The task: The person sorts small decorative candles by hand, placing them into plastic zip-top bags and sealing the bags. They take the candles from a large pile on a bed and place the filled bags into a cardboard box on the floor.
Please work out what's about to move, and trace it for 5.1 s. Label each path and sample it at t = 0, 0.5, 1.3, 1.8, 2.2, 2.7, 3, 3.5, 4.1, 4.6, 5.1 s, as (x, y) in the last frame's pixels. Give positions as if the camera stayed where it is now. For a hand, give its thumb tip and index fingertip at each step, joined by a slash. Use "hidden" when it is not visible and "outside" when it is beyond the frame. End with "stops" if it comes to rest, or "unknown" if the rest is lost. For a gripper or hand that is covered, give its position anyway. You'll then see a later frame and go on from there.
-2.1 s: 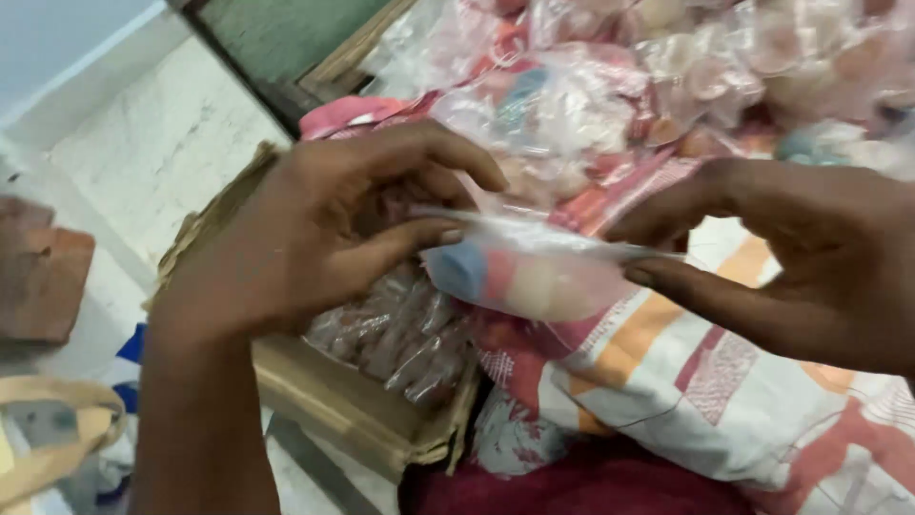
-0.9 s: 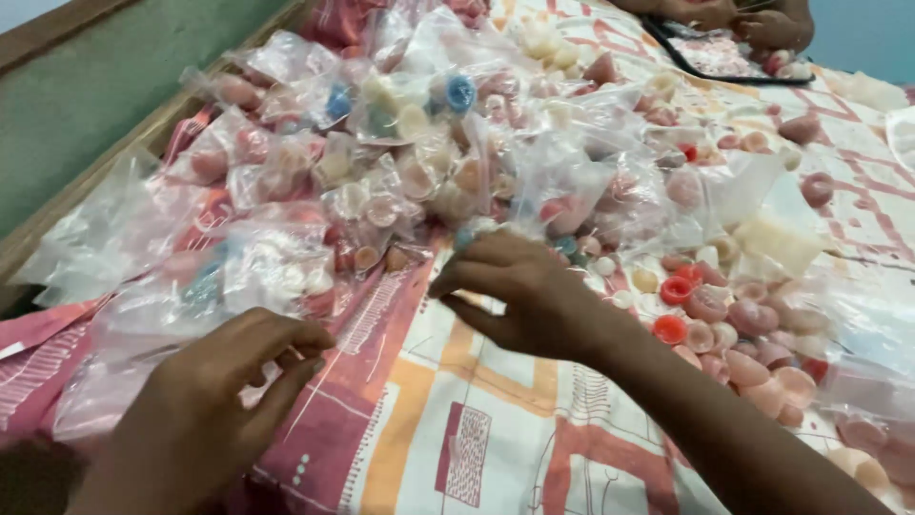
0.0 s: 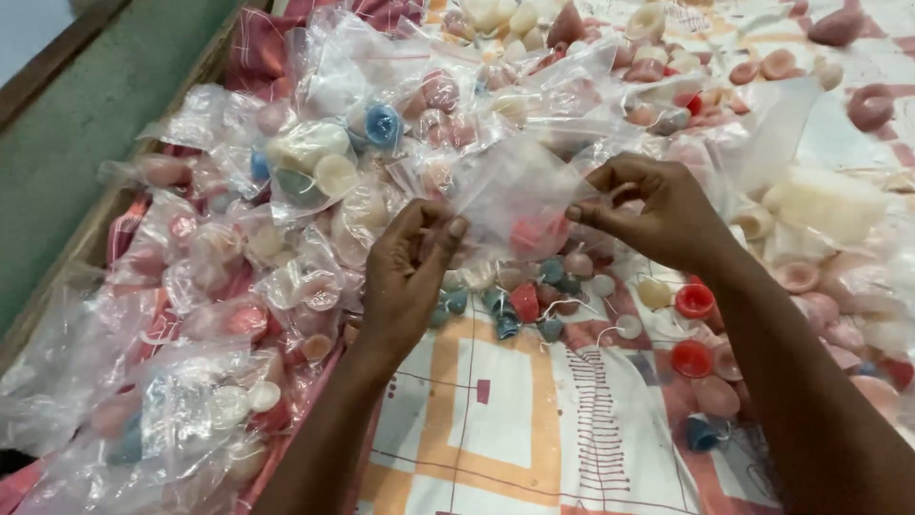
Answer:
zip bag with red and pink candles: (520, 203) (555, 296) (620, 370) (640, 379) (636, 382) (640, 382) (638, 386) (645, 382) (634, 331) (643, 394) (636, 305)
left hand: (460, 227)/(465, 229) (494, 278)/(494, 255) (555, 305)/(552, 287) (583, 327)/(589, 306) (599, 339)/(604, 321) (591, 334)/(594, 316) (580, 340)/(598, 324) (587, 353)/(605, 334) (619, 393)/(634, 384) (622, 350)/(622, 317) (534, 286)/(551, 294)
right hand: (579, 214)/(580, 199) (594, 294)/(569, 277) (649, 266)/(599, 269) (623, 335)/(616, 343) (618, 313)/(614, 335) (614, 310)/(606, 324) (607, 332)/(597, 350) (618, 321)/(609, 343) (626, 274)/(625, 300) (626, 352)/(602, 345) (686, 315)/(659, 235)

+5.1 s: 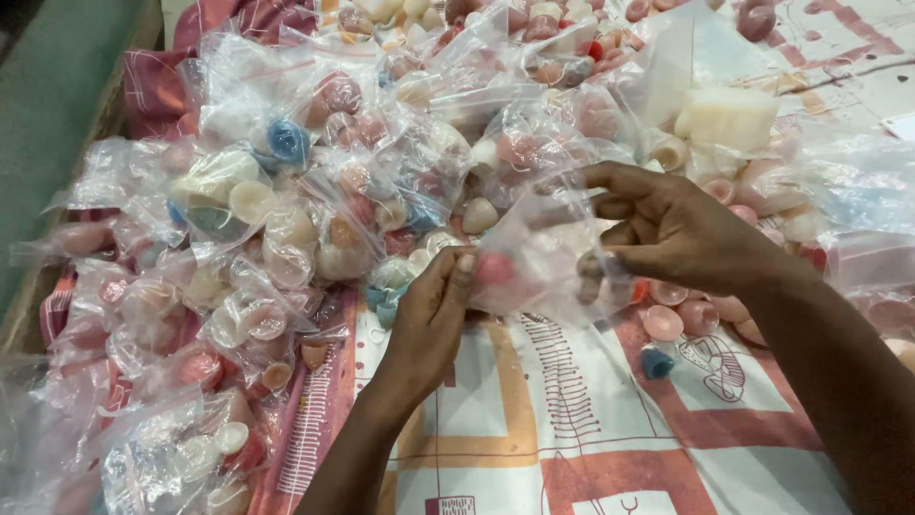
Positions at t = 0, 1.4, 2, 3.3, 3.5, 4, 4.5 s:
zip bag with red and pink candles: (546, 257) (529, 310) (525, 303) (471, 324) (459, 335) (513, 266) (514, 265)
left hand: (466, 262)/(488, 266) (541, 336)/(487, 243) (551, 390)/(497, 223) (506, 303)/(462, 198) (466, 259)/(471, 229) (448, 264)/(441, 227) (441, 258)/(433, 224)
right hand: (600, 255)/(565, 185) (557, 274)/(529, 276) (553, 299)/(524, 264) (540, 263)/(506, 268) (516, 309)/(501, 275) (593, 211)/(594, 204) (593, 209)/(582, 180)

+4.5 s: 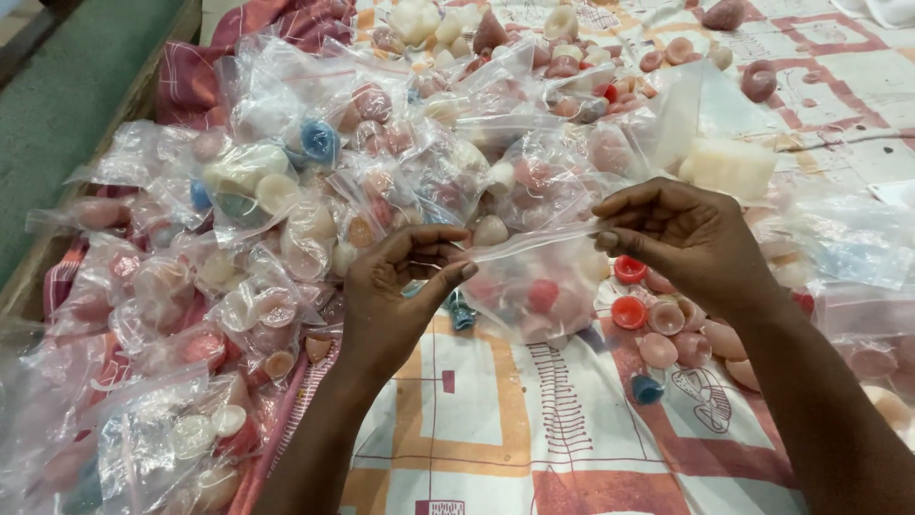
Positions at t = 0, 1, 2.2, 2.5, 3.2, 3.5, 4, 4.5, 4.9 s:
zip bag with red and pink candles: (536, 283) (533, 290) (534, 301) (533, 304) (527, 310) (528, 313) (527, 294) (527, 290) (526, 300)
left hand: (469, 269)/(463, 236) (485, 275)/(478, 263) (497, 281)/(487, 269) (498, 283)/(486, 269) (510, 288)/(501, 277) (513, 293)/(504, 281) (492, 274)/(477, 252) (473, 267)/(463, 262) (491, 283)/(482, 269)
right hand: (615, 238)/(606, 210) (585, 257)/(579, 221) (567, 273)/(573, 255) (562, 274)/(569, 261) (541, 287)/(541, 271) (545, 291)/(543, 274) (572, 252)/(570, 237) (594, 244)/(601, 237) (564, 269)/(565, 249)

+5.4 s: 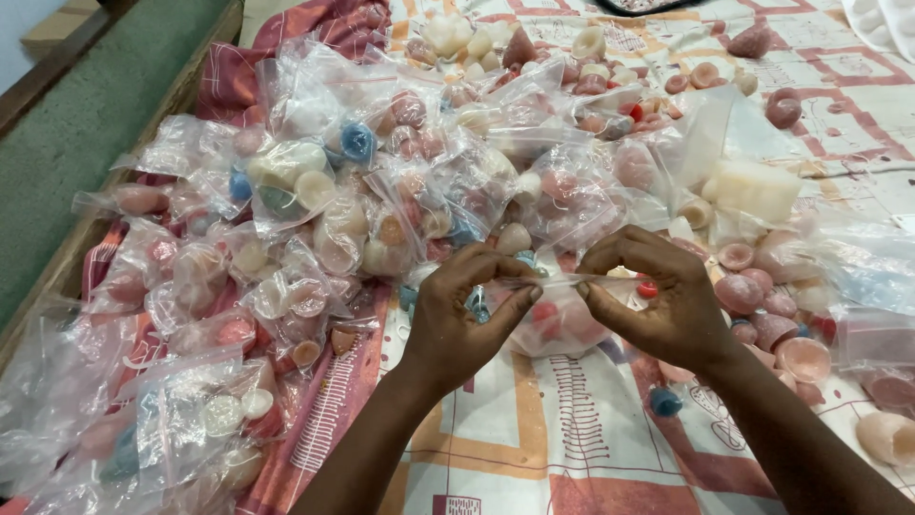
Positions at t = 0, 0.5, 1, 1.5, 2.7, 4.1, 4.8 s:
zip bag with red and pink candles: (558, 315) (561, 321) (563, 324) (556, 311) (544, 300) (521, 327) outside
left hand: (533, 297)/(530, 279) (541, 301)/(535, 282) (539, 305)/(531, 294) (532, 297)/(523, 278) (487, 261)/(482, 255) (483, 298)/(473, 292) outside
right hand: (587, 297)/(589, 276) (576, 301)/(576, 278) (571, 304)/(571, 283) (592, 285)/(594, 265) (617, 259)/(623, 246) (575, 291)/(568, 273) outside

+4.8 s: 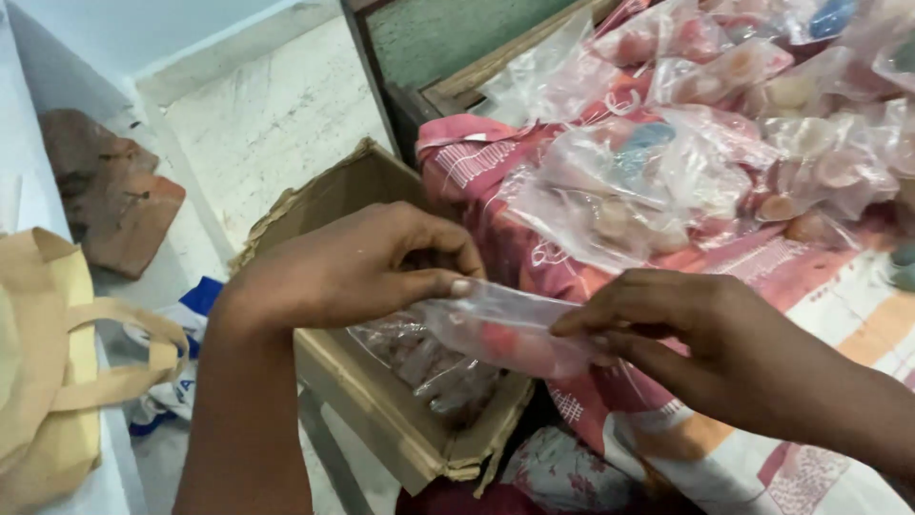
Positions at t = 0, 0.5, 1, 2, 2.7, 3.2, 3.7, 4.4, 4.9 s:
zip bag with red and pink candles: (512, 329) (437, 345) hidden hidden hidden hidden hidden hidden hidden
left hand: (472, 293)/(471, 295) (385, 336)/(390, 307) (720, 355)/(715, 325) outside outside outside outside outside outside
right hand: (607, 348)/(570, 328) (532, 400)/(490, 388) outside outside outside outside outside outside outside

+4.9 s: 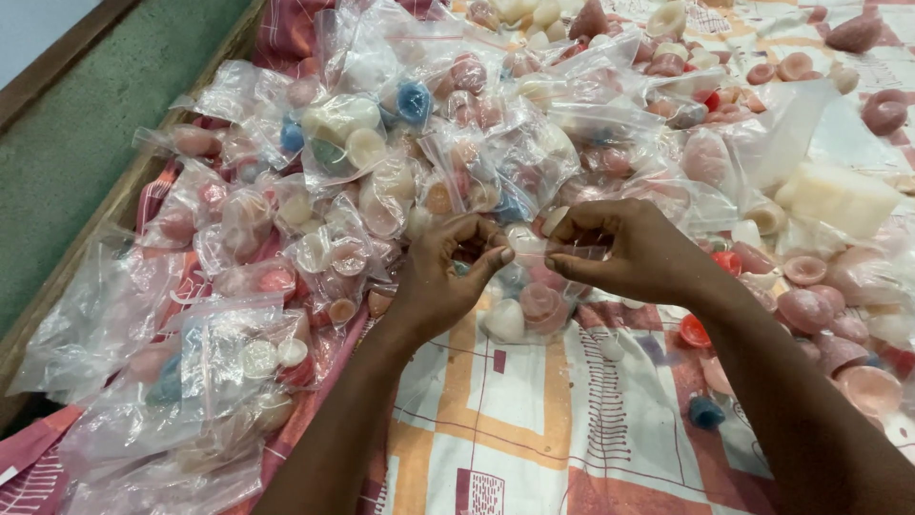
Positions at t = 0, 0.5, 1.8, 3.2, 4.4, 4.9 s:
zip bag with pink and white candles: (530, 295) (529, 297) (523, 292) (525, 292) (525, 287) (517, 278)
left hand: (510, 254)/(499, 251) (519, 260)/(512, 251) (526, 270)/(520, 255) (520, 260)/(510, 248) (491, 243)/(480, 226) (487, 250)/(481, 233)
right hand: (556, 266)/(560, 254) (551, 264)/(552, 248) (574, 264)/(576, 252) (573, 253)/(581, 240) (581, 263)/(600, 253) (586, 261)/(581, 250)

